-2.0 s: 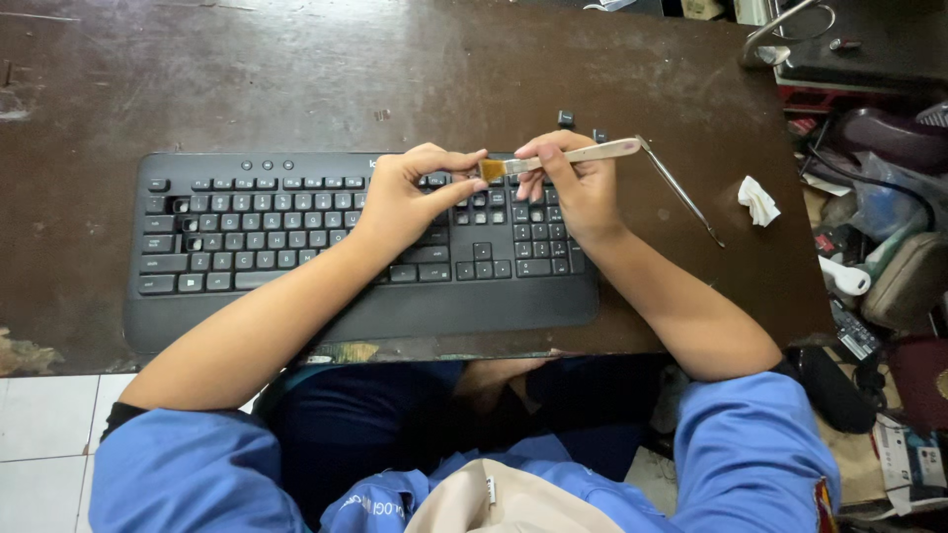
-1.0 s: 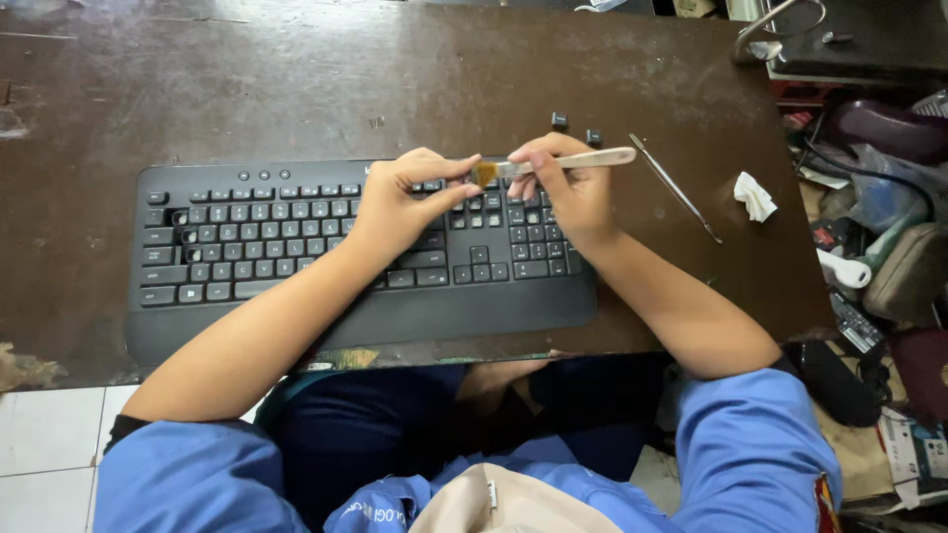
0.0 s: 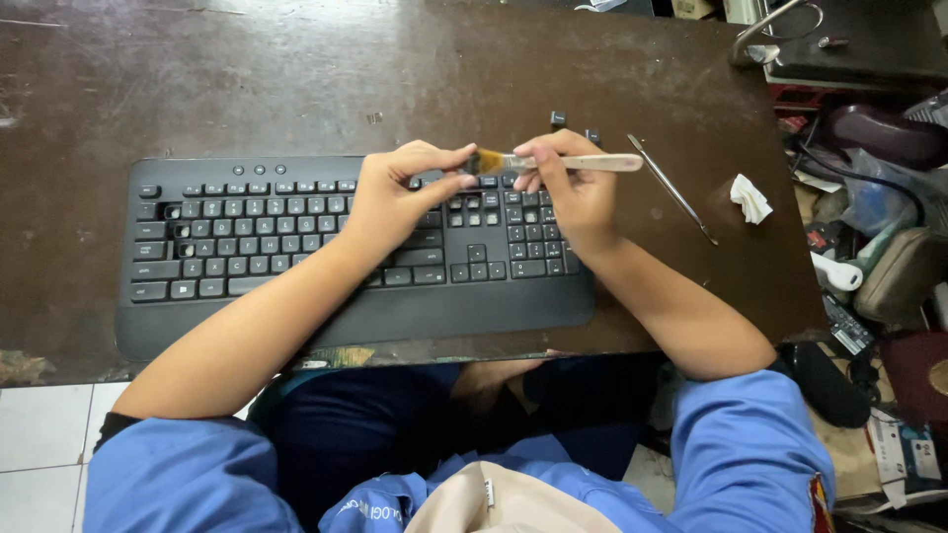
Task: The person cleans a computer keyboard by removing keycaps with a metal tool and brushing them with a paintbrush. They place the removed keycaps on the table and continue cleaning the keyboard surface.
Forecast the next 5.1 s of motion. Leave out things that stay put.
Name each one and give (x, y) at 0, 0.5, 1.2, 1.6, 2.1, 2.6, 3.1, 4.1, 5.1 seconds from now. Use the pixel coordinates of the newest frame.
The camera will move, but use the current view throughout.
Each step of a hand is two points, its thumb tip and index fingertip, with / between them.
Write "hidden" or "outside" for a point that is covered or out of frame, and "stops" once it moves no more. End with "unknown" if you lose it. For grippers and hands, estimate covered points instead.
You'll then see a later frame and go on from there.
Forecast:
paintbrush with pale wooden handle: (558, 163) (561, 158) (560, 172) (565, 171) (552, 173) (553, 190) (568, 164) (543, 205) (526, 196)
left hand: (470, 182)/(471, 150) (470, 184)/(471, 154) (469, 177)/(467, 146) (468, 176)/(469, 144) (476, 189)/(479, 159) (472, 184)/(474, 150) (468, 173)/(464, 130) (474, 194)/(468, 171) (464, 176)/(461, 155)
right hand: (538, 146)/(517, 155) (542, 139)/(522, 147) (539, 155)/(518, 163) (546, 152)/(524, 161) (526, 157)/(510, 165) (524, 174)/(512, 178) (545, 142)/(525, 151) (512, 192)/(504, 199) (508, 188)/(494, 168)

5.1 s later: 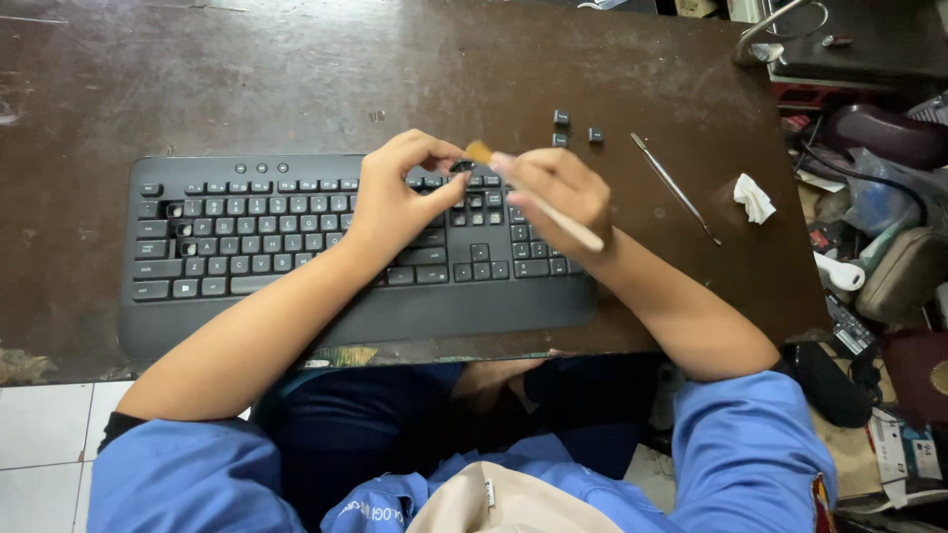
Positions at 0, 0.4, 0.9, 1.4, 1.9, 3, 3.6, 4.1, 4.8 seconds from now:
right hand: (513, 189)/(500, 168) (514, 183)/(496, 169) (500, 197)/(481, 186) (500, 197)/(482, 186) (504, 193)/(486, 184) (508, 170)/(491, 168) (507, 169)/(489, 164) (511, 166)/(494, 164) (501, 200)/(485, 193)

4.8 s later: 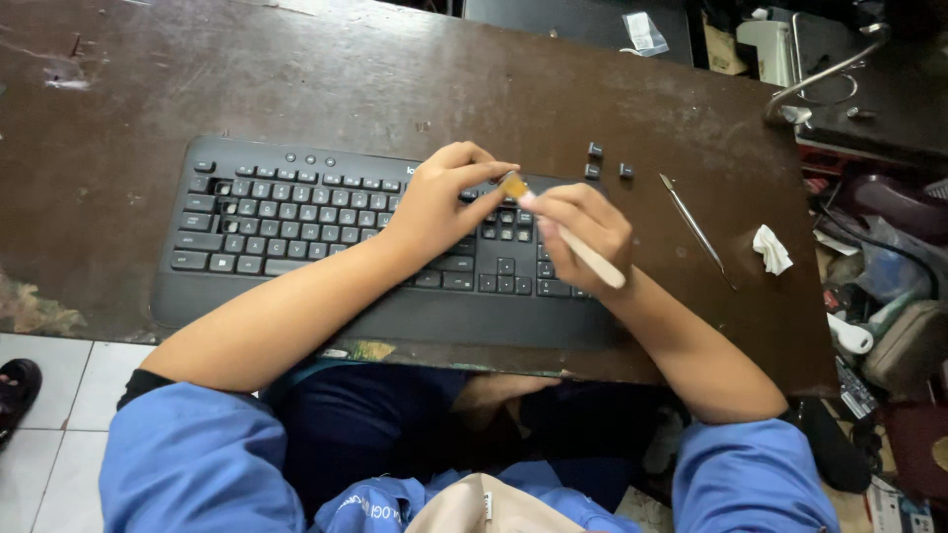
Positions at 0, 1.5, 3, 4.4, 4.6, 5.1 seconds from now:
paintbrush with pale wooden handle: (560, 231) (577, 228) (574, 216) (557, 216) stops
black keycap: (505, 181) (508, 197) (516, 195) (508, 210) stops
left hand: (506, 190)/(513, 171) (510, 210)/(497, 206) (504, 199)/(520, 183) (500, 216)/(503, 205) (497, 221)/(502, 214) (497, 211)/(505, 211)
right hand: (541, 217)/(526, 208) (557, 202)/(543, 202) (519, 210)/(531, 187) (521, 222)/(519, 208) (518, 223)/(521, 208) (512, 220)/(521, 209)

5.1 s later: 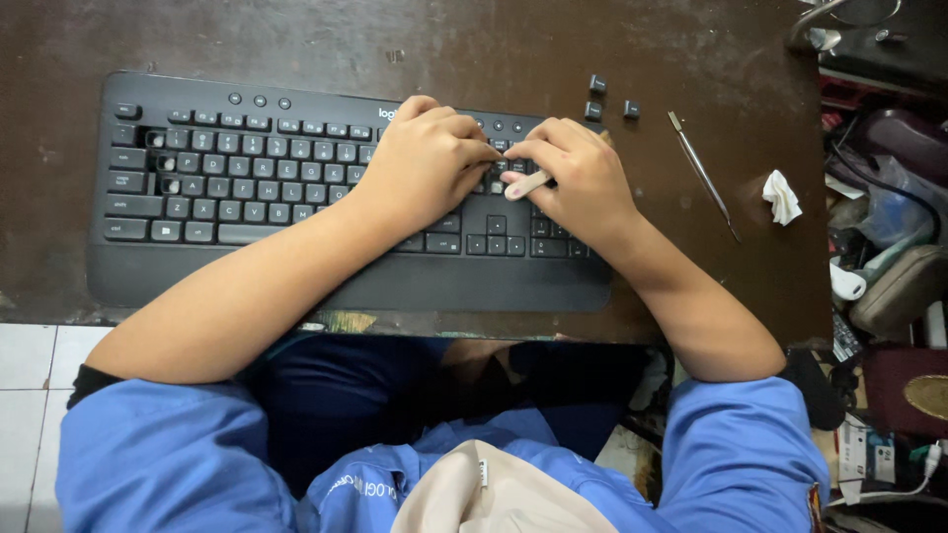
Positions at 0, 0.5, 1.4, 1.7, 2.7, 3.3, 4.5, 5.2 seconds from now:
paintbrush with pale wooden handle: (552, 170) (552, 185) (650, 82) (646, 85) (575, 171) (610, 137) (601, 161) (611, 144)
black keycap: (597, 84) (597, 84) (598, 82) (603, 72) (509, 145) (511, 144) (513, 156) (514, 157)
left hand: (485, 160)/(494, 159) (495, 164)/(477, 173) (493, 137)/(507, 131) (497, 137)/(505, 129) (507, 167)/(515, 131) (507, 164)/(517, 128) (510, 173)/(526, 139) (515, 179)/(529, 142)
right hand: (503, 170)/(512, 157) (499, 182)/(506, 165) (614, 77)/(613, 56) (602, 82)/(609, 67) (512, 160)/(516, 127) (590, 110)/(577, 132) (585, 139)/(563, 162) (591, 115)/(569, 140)

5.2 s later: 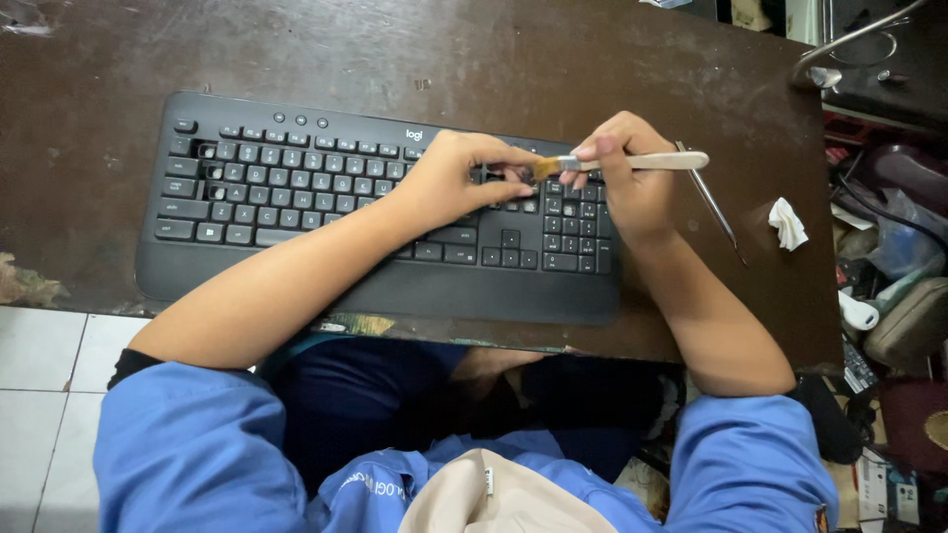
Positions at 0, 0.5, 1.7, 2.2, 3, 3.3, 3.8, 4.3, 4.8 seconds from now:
paintbrush with pale wooden handle: (619, 163) (613, 168) (606, 179) (616, 159) (603, 177) (612, 183) (605, 192) (604, 182) (617, 163)
right hand: (601, 136)/(581, 160) (595, 142)/(577, 165) (590, 152)/(573, 177) (607, 131)/(587, 156) (582, 149)/(569, 176) (588, 157)/(574, 181) (584, 166)/(570, 187) (587, 155)/(572, 178) (611, 135)/(585, 158)

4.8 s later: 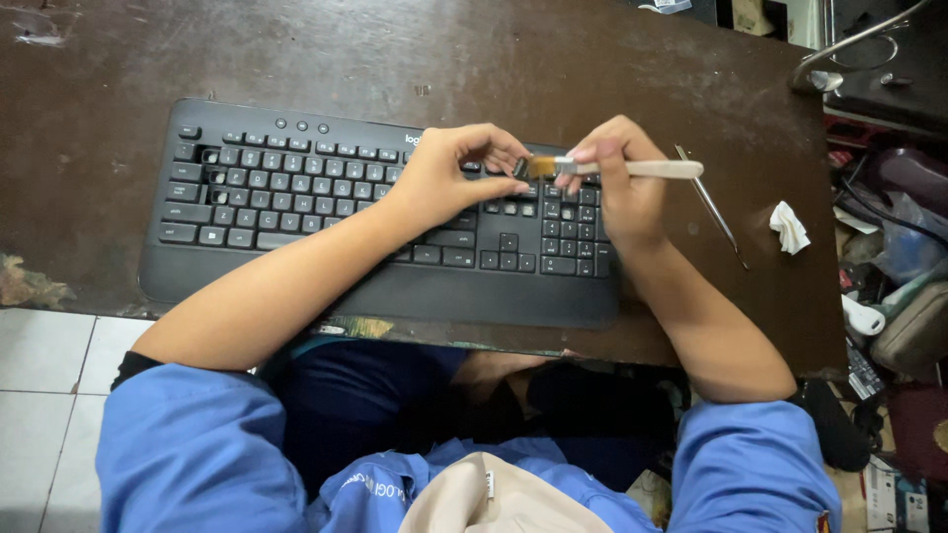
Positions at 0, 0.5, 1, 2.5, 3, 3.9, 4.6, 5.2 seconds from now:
paintbrush with pale wooden handle: (613, 167) (606, 165) (599, 164) (597, 181) (583, 184) (570, 204) (570, 202) (595, 172)
black keycap: (521, 169) (516, 174) (515, 171) (517, 170) (507, 149) (517, 137) stops
left hand: (525, 190)/(526, 154) (519, 191)/(517, 160) (515, 188)/(513, 159) (520, 185)/(525, 153) (506, 165)/(515, 135) (515, 152)/(522, 116) (514, 155)/(528, 126) (517, 157)/(529, 123)
right hand: (606, 139)/(582, 163) (593, 135)/(574, 160) (580, 138)/(567, 163) (578, 152)/(564, 171) (555, 156)/(547, 158) (536, 175)/(522, 146) (528, 182)/(518, 154) (554, 167)/(549, 156)

